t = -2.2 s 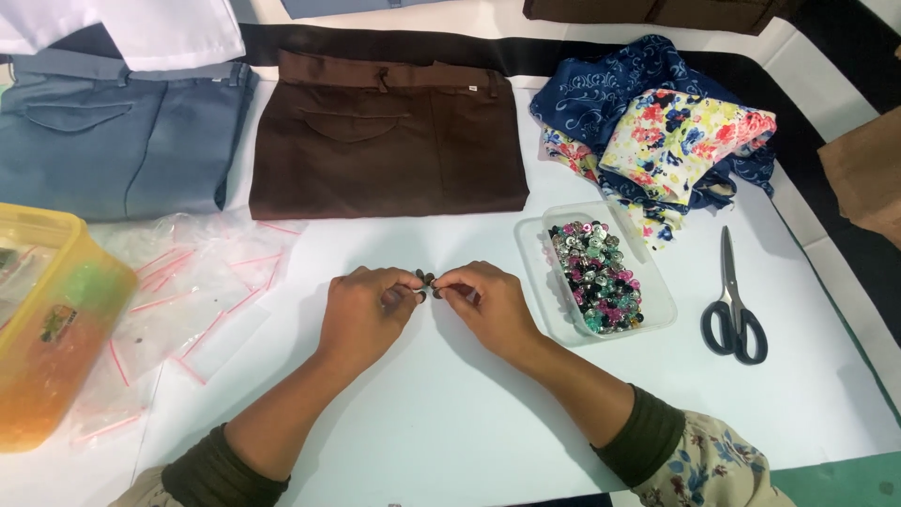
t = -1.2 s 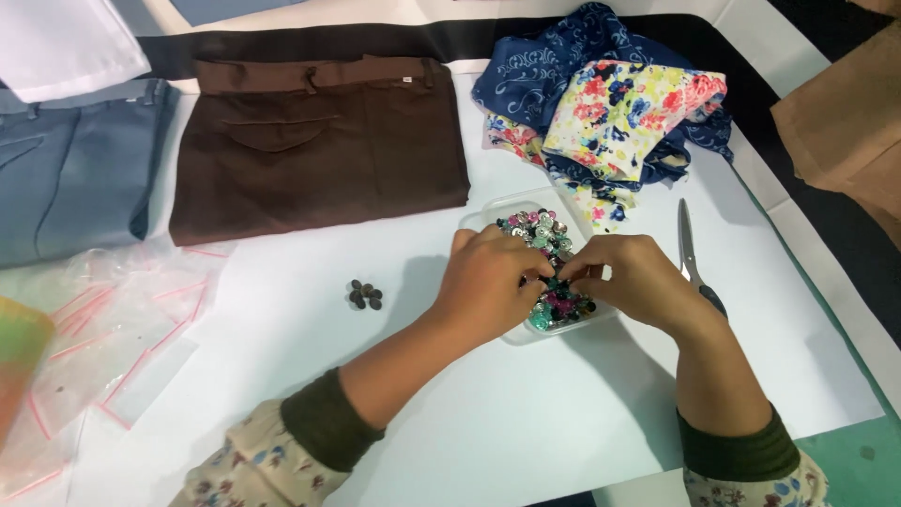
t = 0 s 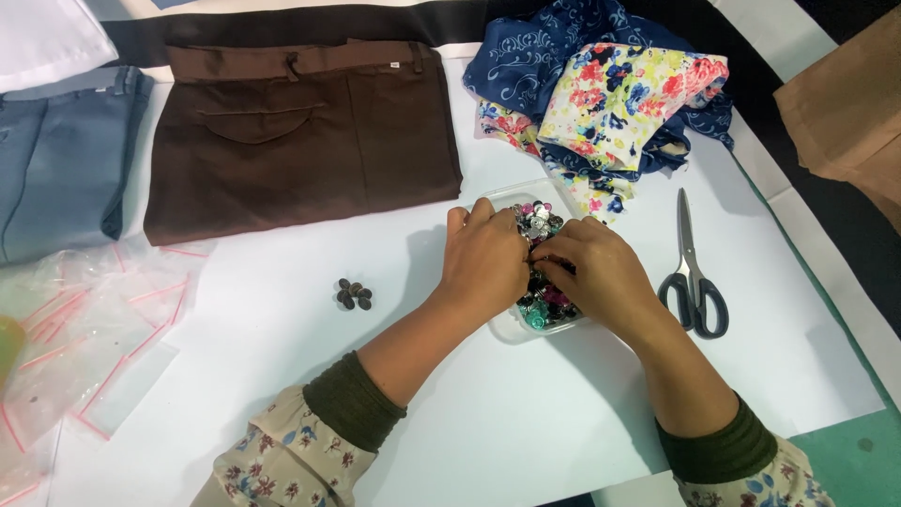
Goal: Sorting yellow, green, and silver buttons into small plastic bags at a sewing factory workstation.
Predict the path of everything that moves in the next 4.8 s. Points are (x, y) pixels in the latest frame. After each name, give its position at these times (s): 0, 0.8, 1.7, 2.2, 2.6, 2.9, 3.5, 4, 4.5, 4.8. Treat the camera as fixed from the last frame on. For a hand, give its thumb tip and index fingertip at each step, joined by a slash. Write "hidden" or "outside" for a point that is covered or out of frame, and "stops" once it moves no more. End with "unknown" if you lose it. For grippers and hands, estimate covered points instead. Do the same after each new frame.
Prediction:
small clear zip bag: hidden hidden hidden hidden hidden hidden hidden (76, 383) (47, 397) (56, 379)
dark round metal button: hidden (546, 227) (404, 275) (356, 320) stops
left hand: (516, 261)/(512, 266) (535, 234)/(539, 219) (389, 290)/(392, 271) (329, 332)/(332, 326) (325, 325)/(333, 310) (316, 313)/(326, 296) (238, 304)/(236, 282) (77, 415)/(52, 356) (38, 398)/(28, 382) (30, 375)/(22, 370)
right hand: (545, 267)/(539, 255) (551, 237)/(546, 220) (401, 283)/(399, 271) (356, 322)/(356, 315) (366, 307)/(358, 302) (372, 298)/(361, 292) (317, 295)/(287, 290) (92, 379)/(38, 375) (47, 371)/(43, 374) (88, 332)/(84, 345)

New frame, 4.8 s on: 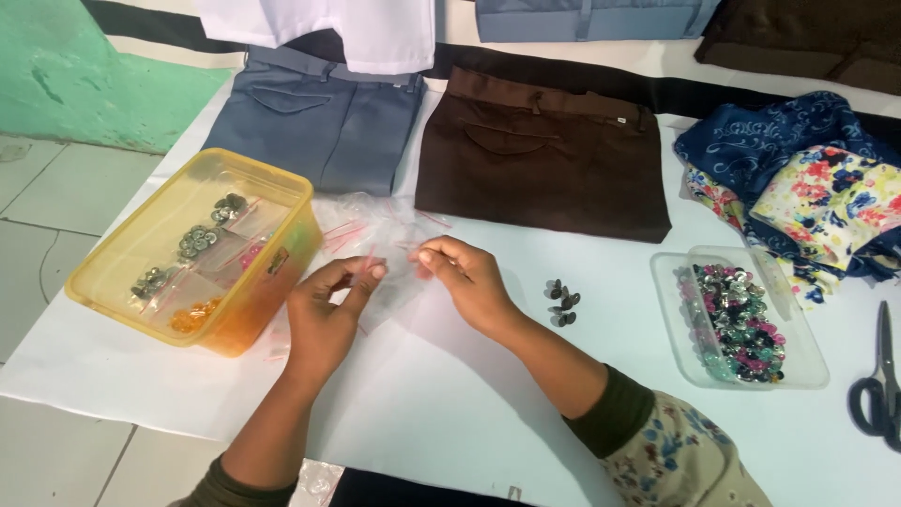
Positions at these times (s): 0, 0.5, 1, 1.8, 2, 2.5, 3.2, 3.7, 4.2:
small clear zip bag: (393, 277) (501, 248) (545, 255) (535, 256) (531, 254) (517, 256) (522, 259) (526, 263) (523, 266)
dark round metal button: (558, 284) (558, 284) (558, 284) (558, 284) (558, 284) (560, 283) (558, 243) hidden hidden
left hand: (386, 269)/(381, 264) (510, 243)/(497, 246) (539, 243)/(526, 263) (557, 270)/(554, 231) (552, 266)/(550, 231) (551, 270)/(538, 235) (556, 274)/(540, 236) (561, 279)/(547, 241) (562, 278)/(548, 242)
right hand: (423, 252)/(412, 261) (554, 219)/(554, 203) (555, 246)/(546, 222) (557, 248)/(558, 244) (555, 247)/(550, 238) (566, 290)/(556, 285) (567, 244)/(564, 235) (579, 244)/(571, 238) (572, 296)/(568, 292)

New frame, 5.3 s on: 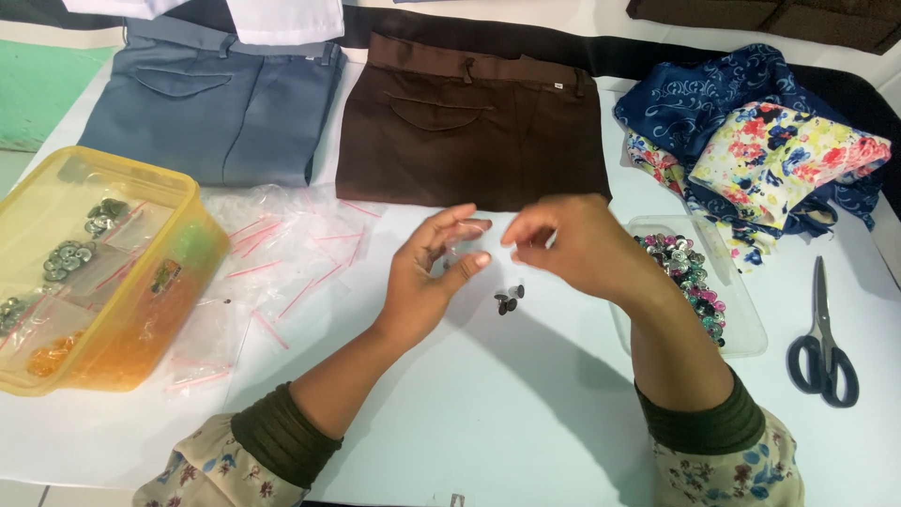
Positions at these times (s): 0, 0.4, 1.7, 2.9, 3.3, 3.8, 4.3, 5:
small clear zip bag: (453, 253) (455, 250) (463, 265) (442, 240) (466, 248) (468, 254) (486, 267) (369, 297)
left hand: (489, 259)/(471, 207) (467, 239)/(459, 198) (498, 284)/(477, 221) (465, 239)/(438, 216) (483, 258)/(463, 233) (488, 257)/(475, 235) (470, 234)/(489, 245) (383, 272)/(384, 267)
right hand: (519, 252)/(509, 246) (522, 298)/(512, 297) (498, 265)/(497, 260) (494, 310)/(496, 308) (491, 234)/(492, 224) (486, 247)/(478, 239) (494, 239)/(490, 236) (396, 273)/(391, 259)

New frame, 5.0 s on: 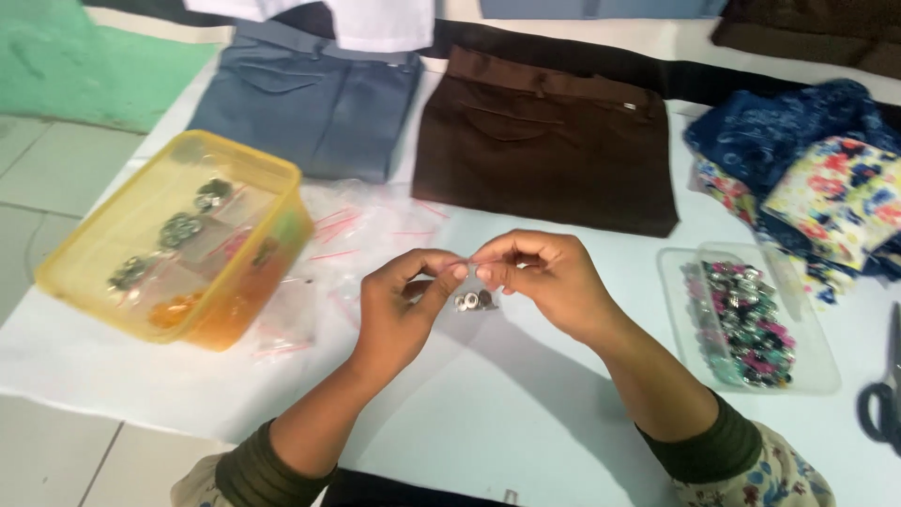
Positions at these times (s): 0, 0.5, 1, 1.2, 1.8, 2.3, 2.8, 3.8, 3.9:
small clear zip bag: (472, 287) (148, 262) (37, 245) (41, 281) (98, 272) (159, 262) hidden hidden hidden
left hand: (467, 268)/(466, 264) (181, 232)/(172, 233) (40, 228)/(36, 223) (84, 283)/(78, 276) (109, 268)/(116, 277) (544, 288)/(537, 299) (720, 292)/(726, 289) stops
right hand: (478, 271)/(473, 258) (229, 259)/(233, 249) (127, 240)/(121, 215) (126, 289)/(114, 272) (286, 220)/(217, 230) (584, 310)/(558, 301) (788, 287)/(772, 268) (752, 301)/(746, 290) (750, 301)/(744, 290)

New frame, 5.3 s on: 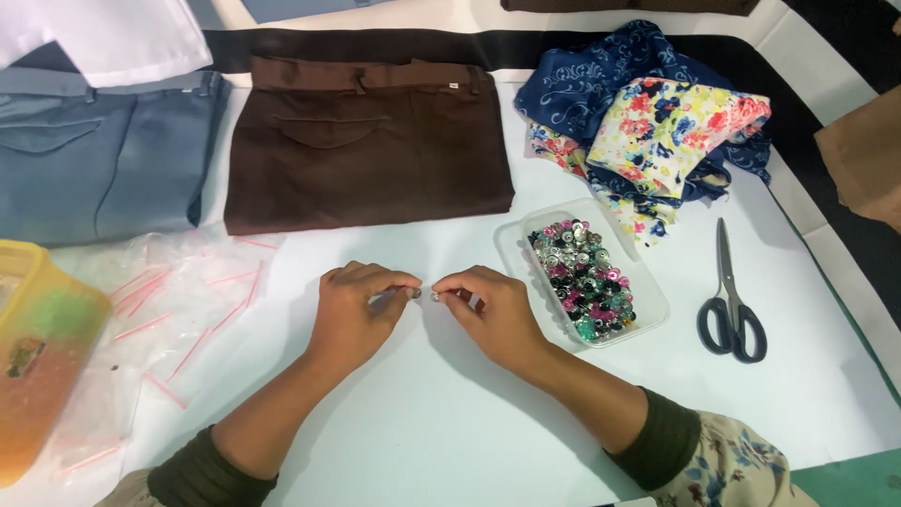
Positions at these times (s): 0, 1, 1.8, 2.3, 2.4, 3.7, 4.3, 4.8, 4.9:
small dark button: hidden hidden hidden hidden hidden (421, 297) (419, 293) (483, 261) (530, 235)
left hand: (403, 290)/(416, 287) (534, 267)/(543, 262) (546, 263)/(547, 265) (550, 259)/(550, 256) (553, 264)/(552, 260) (416, 298)/(424, 288) (404, 300)/(414, 288) (467, 268)/(477, 247) (495, 265)/(507, 240)
right hand: (446, 293)/(437, 292) (598, 230)/(593, 222) (581, 246)/(579, 232) (585, 241)/(583, 236) (584, 241)/(583, 235) (441, 283)/(436, 275) (426, 296)/(419, 291) (491, 261)/(485, 250) (538, 237)/(532, 224)

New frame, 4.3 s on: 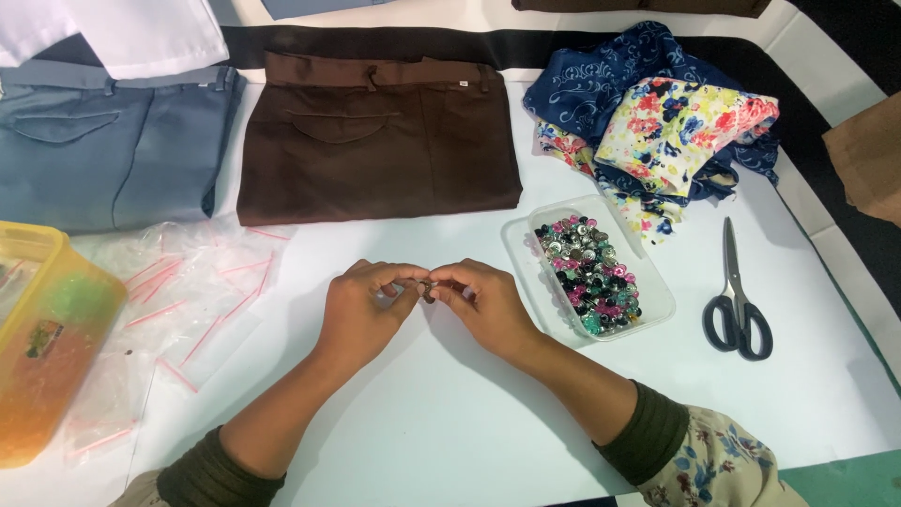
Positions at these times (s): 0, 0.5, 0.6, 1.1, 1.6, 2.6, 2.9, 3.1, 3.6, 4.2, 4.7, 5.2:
shiny silver button: hidden hidden hidden hidden hidden (426, 300) (423, 293) (421, 289) (393, 292) (393, 292) (393, 292) hidden
small dark button: (428, 283) (492, 251) (539, 228) hidden hidden hidden hidden hidden hidden hidden hidden hidden
left hand: (413, 290)/(423, 278) (476, 258)/(486, 238) (504, 257)/(516, 231) (546, 243)/(552, 249) (558, 236)/(557, 246) (427, 313)/(424, 292) (416, 307)/(418, 300) (406, 305)/(414, 298) (545, 252)/(552, 247) (546, 236)/(549, 238) (547, 236)/(552, 239) (541, 215)/(549, 207)
right hand: (435, 287)/(428, 282) (500, 252)/(493, 241) (546, 229)/(541, 217) (593, 252)/(584, 247) (588, 254)/(578, 246) (446, 300)/(435, 292) (463, 282)/(454, 271) (566, 240)/(558, 231) (590, 254)/(583, 250) (564, 249)/(563, 244) (566, 266)/(572, 253) (570, 238)/(560, 227)

